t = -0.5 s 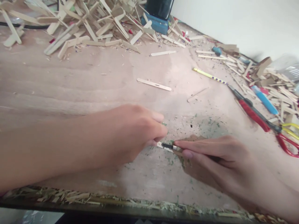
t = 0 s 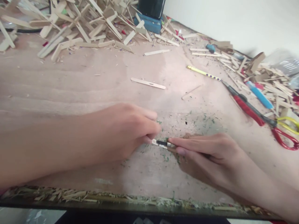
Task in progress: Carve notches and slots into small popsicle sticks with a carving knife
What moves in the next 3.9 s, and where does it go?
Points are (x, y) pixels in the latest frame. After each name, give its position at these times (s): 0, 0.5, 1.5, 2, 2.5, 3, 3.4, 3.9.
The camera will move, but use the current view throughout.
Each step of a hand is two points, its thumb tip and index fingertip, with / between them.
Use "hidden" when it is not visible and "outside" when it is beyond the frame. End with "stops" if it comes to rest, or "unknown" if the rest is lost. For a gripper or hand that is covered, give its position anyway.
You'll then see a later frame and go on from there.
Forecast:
metal carving knife: (171, 146) (172, 143) (185, 135) (184, 151) (187, 137) (189, 144) (183, 145) (183, 145)
slotted wooden popsicle stick: (158, 144) (159, 144) (159, 146) (158, 147) (166, 147) (166, 145) stops
right hand: (176, 147)/(163, 147) (176, 143)/(163, 145) (190, 137)/(177, 133) (194, 152)/(184, 152) (198, 139)/(184, 138) (202, 143)/(183, 146) (196, 148)/(177, 146) (195, 146)/(179, 145)

